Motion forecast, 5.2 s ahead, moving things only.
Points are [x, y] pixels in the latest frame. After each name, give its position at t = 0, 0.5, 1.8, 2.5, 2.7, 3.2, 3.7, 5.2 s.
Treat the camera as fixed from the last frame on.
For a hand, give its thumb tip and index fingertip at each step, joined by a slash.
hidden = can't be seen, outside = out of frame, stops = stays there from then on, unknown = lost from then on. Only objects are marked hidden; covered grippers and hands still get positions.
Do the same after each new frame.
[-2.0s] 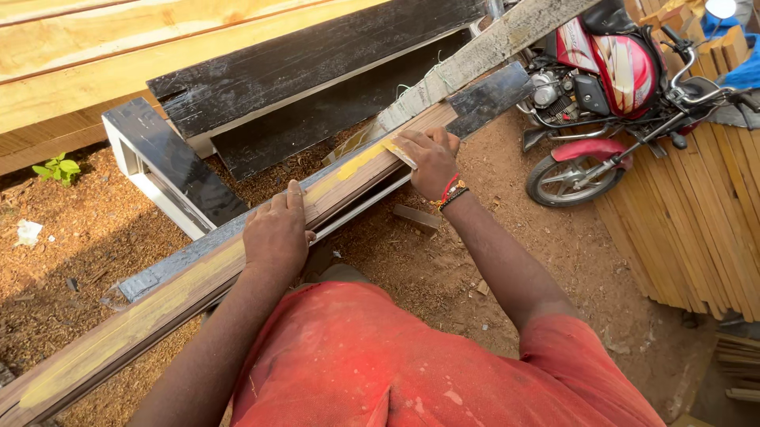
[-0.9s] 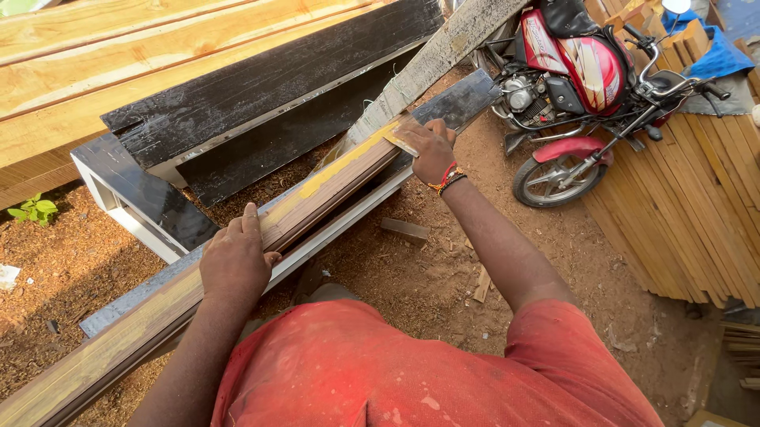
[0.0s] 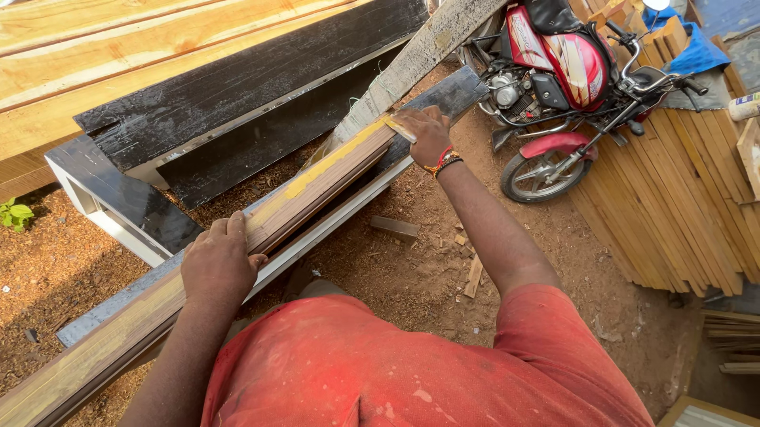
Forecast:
small blue putty scraper: [401, 130] [357, 168] [371, 186] [412, 160] [424, 153] [487, 136] [473, 133] [442, 125]
left hand: [268, 261]/[235, 213] [271, 253]/[248, 219] [288, 264]/[262, 226] [304, 253]/[276, 201] [304, 253]/[280, 196] [339, 227]/[326, 172] [402, 188]/[400, 128] [350, 224]/[343, 197]
right hand: [421, 137]/[396, 117] [365, 167]/[340, 166] [385, 173]/[361, 187] [427, 147]/[404, 161] [436, 137]/[415, 153] [490, 145]/[478, 136] [473, 141]/[463, 128] [462, 114]/[434, 129]

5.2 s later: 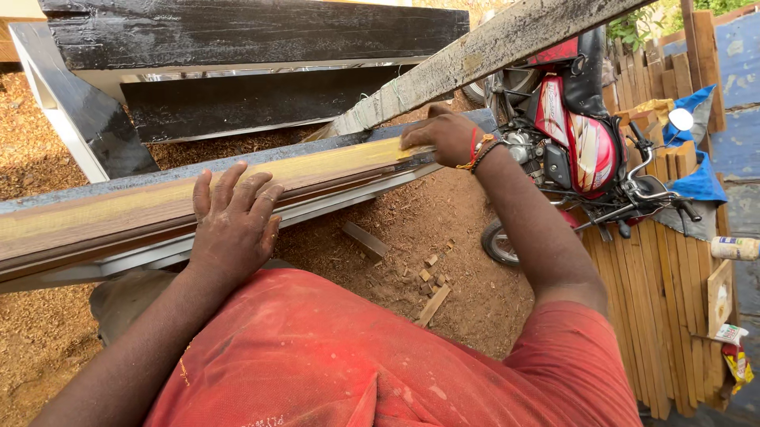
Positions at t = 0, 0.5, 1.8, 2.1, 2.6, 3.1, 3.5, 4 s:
small blue putty scraper: [412, 147] [441, 176] [403, 228] [317, 227] outside outside outside outside
left hand: [275, 220]/[275, 189] [358, 182]/[373, 159] [223, 150]/[244, 122] outside outside outside outside outside
right hand: [435, 142]/[402, 148] [455, 182]/[432, 168] [431, 235]/[405, 215] [342, 235]/[315, 203] outside outside outside outside

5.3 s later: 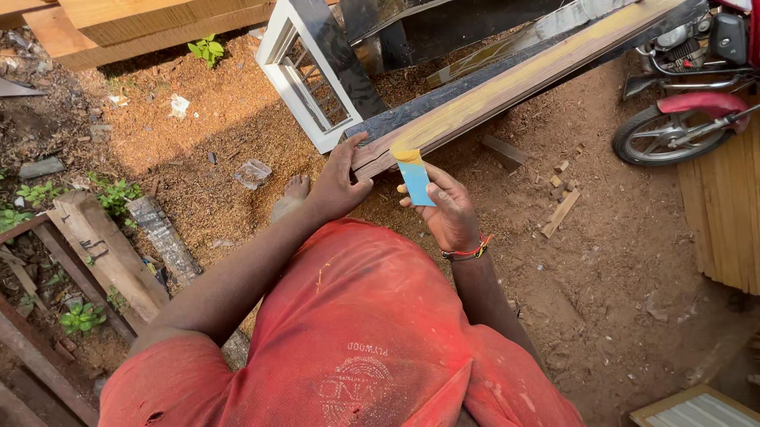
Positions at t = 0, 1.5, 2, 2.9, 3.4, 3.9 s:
small blue putty scraper: [414, 178] [397, 146] [429, 136] [376, 142] [383, 118] [386, 116]
left hand: [368, 180]/[361, 133] [345, 155]/[361, 150] [339, 162]/[351, 156] [361, 157]/[373, 143] [357, 151]/[371, 144] [359, 150]/[371, 139]
right hand: [432, 185]/[415, 161] [418, 158]/[400, 147] [446, 130]/[420, 115] [374, 156]/[373, 126] [391, 130]/[379, 104] [407, 129]/[392, 116]

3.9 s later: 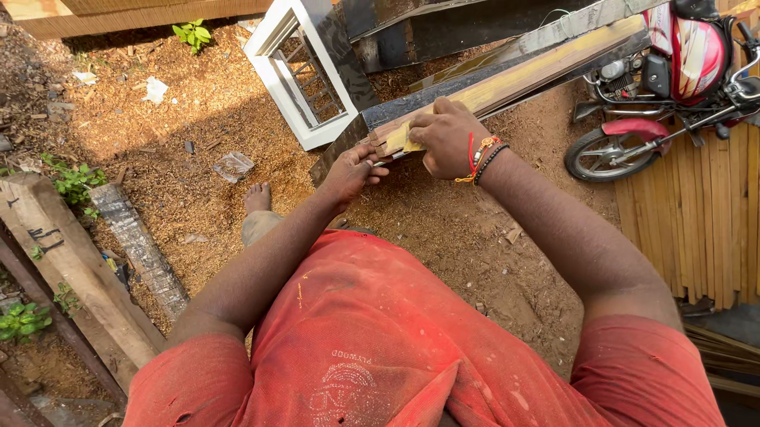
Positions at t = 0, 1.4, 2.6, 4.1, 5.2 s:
small blue putty scraper: [412, 138] [397, 142] [421, 164] [450, 113] [462, 165]
left hand: [372, 162]/[382, 151] [374, 169]/[383, 146] [376, 171]/[382, 143] [373, 175]/[384, 145] [388, 180]/[393, 153]
right hand: [434, 152]/[417, 137] [424, 152]/[399, 141] [434, 182]/[423, 160] [458, 122]/[451, 114] [458, 169]/[454, 148]

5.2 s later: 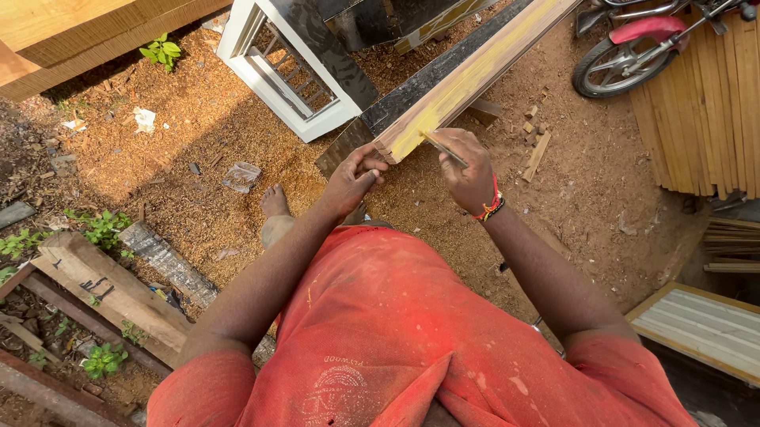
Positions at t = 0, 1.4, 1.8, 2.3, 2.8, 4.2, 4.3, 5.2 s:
small blue putty scraper: [444, 148] [406, 176] [401, 143] [439, 124] [451, 152] [384, 146] [381, 142] [394, 107]
left hand: [375, 175]/[374, 145] [367, 171]/[365, 127] [361, 165]/[354, 123] [374, 168]/[358, 120] [381, 147]/[347, 120] [365, 168]/[349, 120] [365, 168]/[347, 119] [360, 156]/[342, 111]
right hand: [441, 152]/[432, 132] [426, 180]/[401, 167] [424, 138]/[396, 138] [454, 118]/[432, 123] [462, 149]/[441, 150] [381, 160]/[377, 134] [380, 160]/[375, 135] [415, 116]/[392, 109]

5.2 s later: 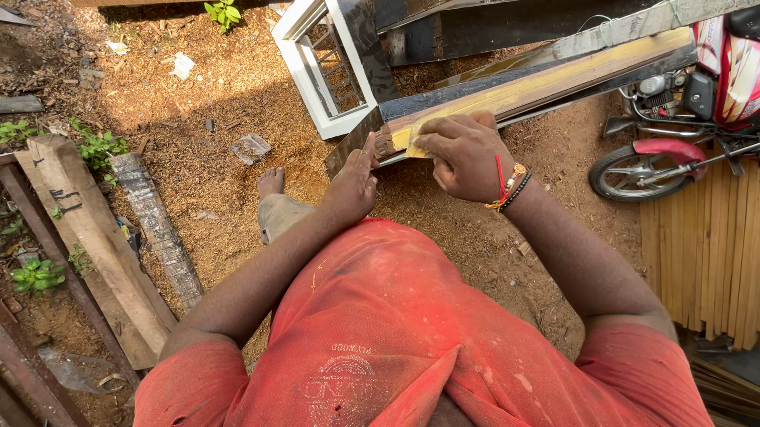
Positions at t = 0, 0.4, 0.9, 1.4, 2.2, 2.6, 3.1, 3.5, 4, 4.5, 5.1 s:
small blue putty scraper: [419, 144] [402, 135] [397, 138] [429, 143] [438, 174] [422, 172] [417, 153] [448, 151] [440, 170] [448, 132] [455, 156]
left hand: [371, 181]/[368, 131] [380, 178]/[374, 127] [385, 178]/[379, 126] [381, 183]/[370, 129] [387, 179]/[382, 134] [389, 174]/[397, 133] [390, 172]/[397, 135] [386, 174]/[395, 137] [384, 172]/[396, 135] [380, 172]/[397, 133] [377, 171]/[395, 133]
right hand: [438, 160]/[417, 144] [426, 151]/[402, 138] [424, 153]/[397, 141] [446, 153]/[425, 141] [438, 192]/[440, 161] [413, 187]/[420, 156] [441, 173]/[421, 155] [467, 161]/[452, 149] [439, 186]/[438, 157] [462, 147]/[453, 129] [452, 165]/[445, 145]

